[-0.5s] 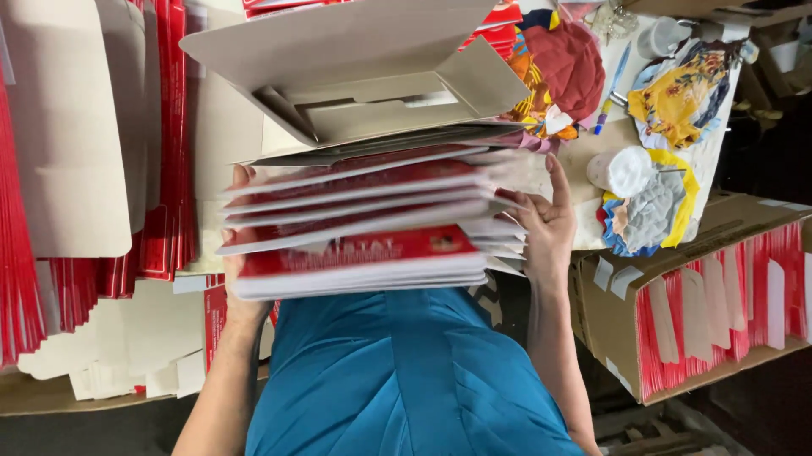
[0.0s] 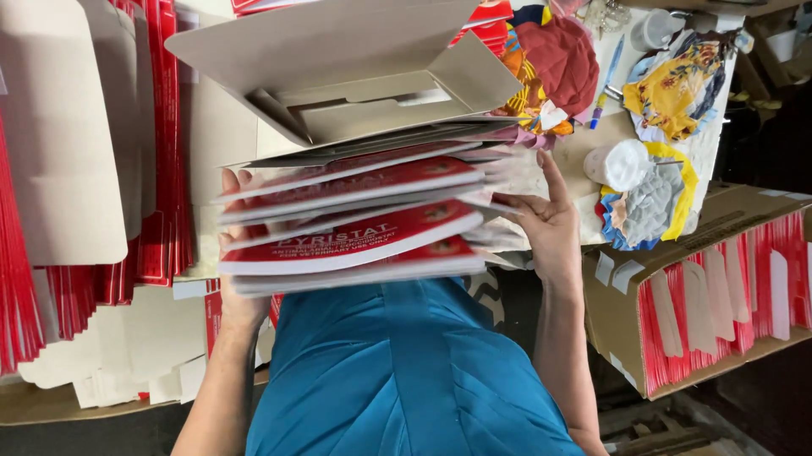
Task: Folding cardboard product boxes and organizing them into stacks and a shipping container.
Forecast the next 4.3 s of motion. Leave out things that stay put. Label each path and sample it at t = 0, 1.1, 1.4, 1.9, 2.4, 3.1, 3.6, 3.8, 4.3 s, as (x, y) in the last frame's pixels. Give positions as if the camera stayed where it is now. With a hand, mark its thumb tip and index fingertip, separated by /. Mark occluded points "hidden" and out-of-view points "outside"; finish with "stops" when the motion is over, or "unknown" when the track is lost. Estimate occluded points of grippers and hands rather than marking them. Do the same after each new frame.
bundle of folded red cartons: (362, 215) (370, 192) (367, 201) (358, 276) (410, 236) (556, 83) outside outside outside
left hand: (232, 229)/(237, 177) (201, 232)/(215, 165) (169, 212)/(169, 126) (221, 334)/(274, 264) (325, 255)/(321, 228) (406, 291)/(383, 250) (253, 378)/(259, 315) outside/(62, 440) outside
right hand: (512, 205)/(543, 152) (531, 196)/(565, 164) (557, 138)/(584, 89) (520, 218)/(489, 174) (614, 153)/(559, 123) (521, 5)/outside outside outside outside

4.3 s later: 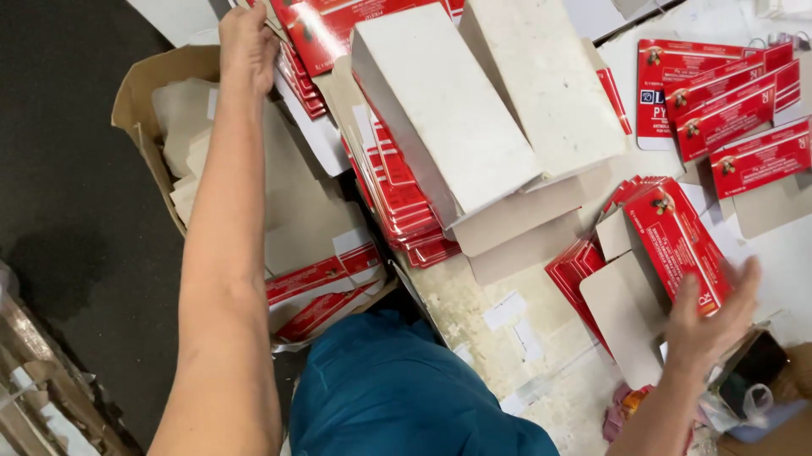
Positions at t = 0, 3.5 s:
right hand: (684, 278)/(747, 265) outside

